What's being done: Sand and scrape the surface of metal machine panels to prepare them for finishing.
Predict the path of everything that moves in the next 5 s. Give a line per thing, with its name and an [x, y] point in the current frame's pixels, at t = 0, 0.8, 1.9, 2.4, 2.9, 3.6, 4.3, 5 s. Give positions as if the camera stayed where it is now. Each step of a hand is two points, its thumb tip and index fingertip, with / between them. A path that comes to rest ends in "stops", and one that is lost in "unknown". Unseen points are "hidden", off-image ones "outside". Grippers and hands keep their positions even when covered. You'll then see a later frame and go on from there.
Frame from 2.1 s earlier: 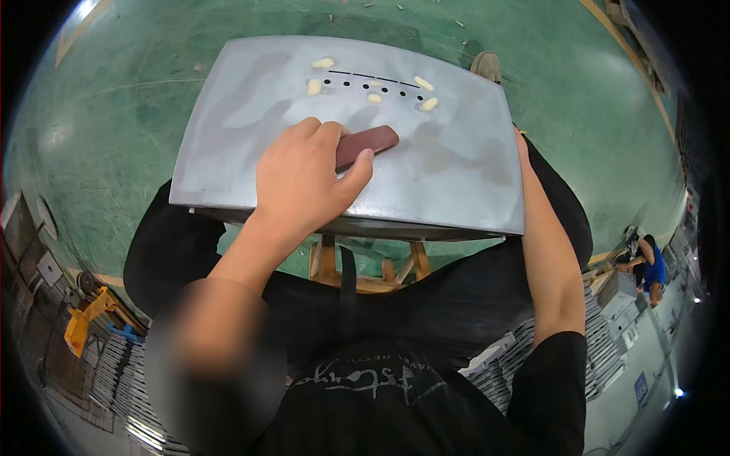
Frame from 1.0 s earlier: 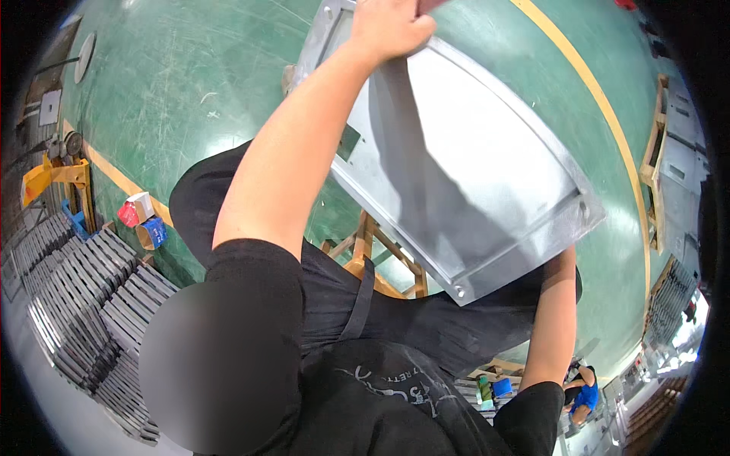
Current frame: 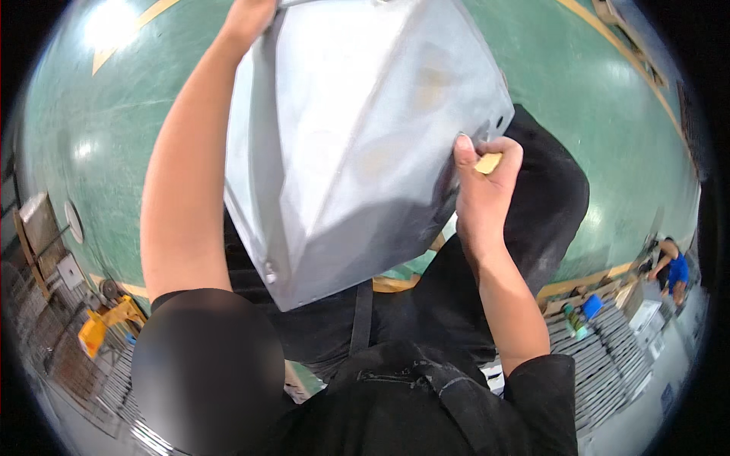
gray metal machine housing: [359, 142] [347, 164] [367, 130] [396, 145] [400, 157] [308, 138] [369, 172] [397, 162]
folded reddish-brown sandpaper: hidden [203, 6] [301, 31] [258, 13] [240, 10] [155, 19] [222, 48] [206, 92]
small yellow scraper: [488, 163] [481, 137] [451, 151] [489, 160] [491, 186] [516, 152] [538, 119] [536, 62]
left hand: [260, 1]/[261, 3] [258, 39]/[211, 52] [333, 85]/[255, 74] [329, 58]/[265, 68] [302, 48]/[254, 65] [183, 42]/[178, 48] [280, 46]/[247, 51] [295, 104]/[250, 113]
right hand: [450, 139]/[479, 145] [467, 114]/[460, 110] [426, 156]/[446, 151] [464, 167]/[488, 157] [471, 187]/[492, 183] [465, 67]/[504, 72] [517, 101]/[535, 104] [511, 49]/[528, 51]

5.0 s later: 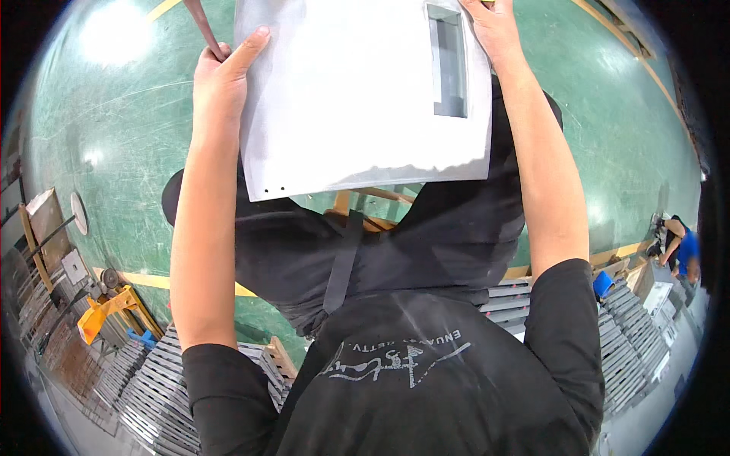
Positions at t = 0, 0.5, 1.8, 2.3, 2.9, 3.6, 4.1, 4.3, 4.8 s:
gray metal machine housing: [365, 89] [377, 102] [300, 95] [319, 98] [316, 80] [312, 105] [293, 90] [285, 72] [289, 57]
folded reddish-brown sandpaper: [205, 30] [209, 26] [157, 95] [178, 51] outside [149, 100] [162, 121] [163, 127] [169, 101]
small yellow scraper: [488, 2] hidden outside hidden hidden hidden [376, 4] outside outside
left hand: [268, 31]/[238, 52] [275, 33]/[241, 57] [196, 83]/[183, 100] outside outside [170, 103]/[186, 102] [181, 126]/[198, 110] [182, 123]/[202, 102] [193, 92]/[215, 74]
right hand: outside [476, 3]/[495, 5] outside unknown

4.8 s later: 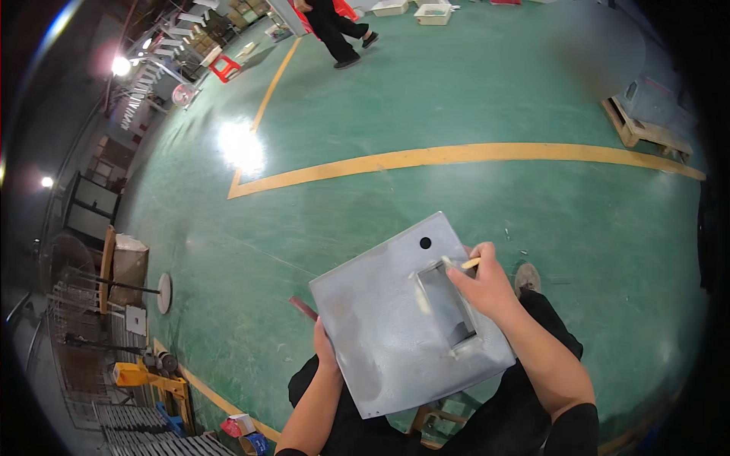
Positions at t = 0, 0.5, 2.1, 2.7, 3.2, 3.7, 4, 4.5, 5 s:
gray metal machine housing: [408, 316] [418, 298] [439, 268] [432, 275] [453, 296] [460, 305] [467, 303] [465, 320] [473, 333]
folded reddish-brown sandpaper: [305, 309] [308, 247] [384, 272] [338, 294] [353, 302] [365, 316] [378, 327] [374, 337] [413, 289]
small yellow scraper: [470, 263] [484, 283] [498, 204] [492, 224] [519, 285] [519, 296] [528, 288] [526, 311] [549, 326]
left hand: [326, 313]/[345, 299] [340, 261]/[335, 259] [393, 290]/[370, 282] [374, 300]/[365, 290] [382, 313]/[364, 299] [393, 323]/[375, 312] [405, 334]/[388, 322] [396, 346]/[382, 331] [415, 306]/[408, 296]
right hand: [456, 264]/[474, 255] [470, 290]/[500, 279] [480, 227]/[493, 210] [485, 240]/[496, 222] [509, 290]/[529, 278] [518, 294]/[534, 284] [526, 290]/[539, 279] [523, 310]/[539, 301] [537, 324]/[554, 319]

